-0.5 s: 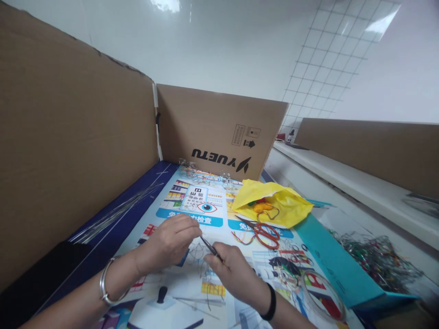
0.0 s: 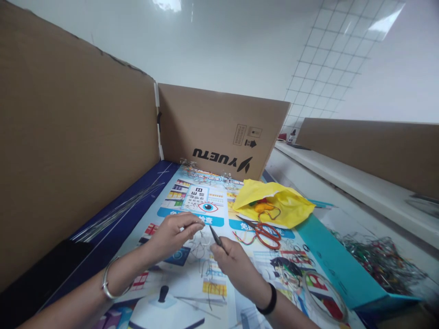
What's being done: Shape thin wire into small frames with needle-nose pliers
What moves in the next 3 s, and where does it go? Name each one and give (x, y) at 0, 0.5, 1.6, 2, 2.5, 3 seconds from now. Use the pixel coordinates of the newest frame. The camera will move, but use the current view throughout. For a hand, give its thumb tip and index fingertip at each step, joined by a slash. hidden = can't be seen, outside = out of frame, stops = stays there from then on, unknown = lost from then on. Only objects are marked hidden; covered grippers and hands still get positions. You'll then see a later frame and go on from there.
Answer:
needle-nose pliers: (217, 240) (211, 245) (209, 251) (209, 256) (212, 244) (213, 244)
small thin wire frame: (202, 240) (198, 242) (197, 248) (199, 249) (199, 243) (200, 244)
left hand: (201, 225)/(204, 229) (201, 225)/(204, 230) (196, 235)/(199, 244) (196, 242)/(195, 253) (200, 226)/(199, 239) (202, 229)/(202, 241)
right hand: (212, 243)/(219, 256) (206, 249)/(213, 265) (205, 257)/(216, 270) (207, 265)/(221, 275) (210, 248)/(221, 261) (209, 248)/(219, 261)

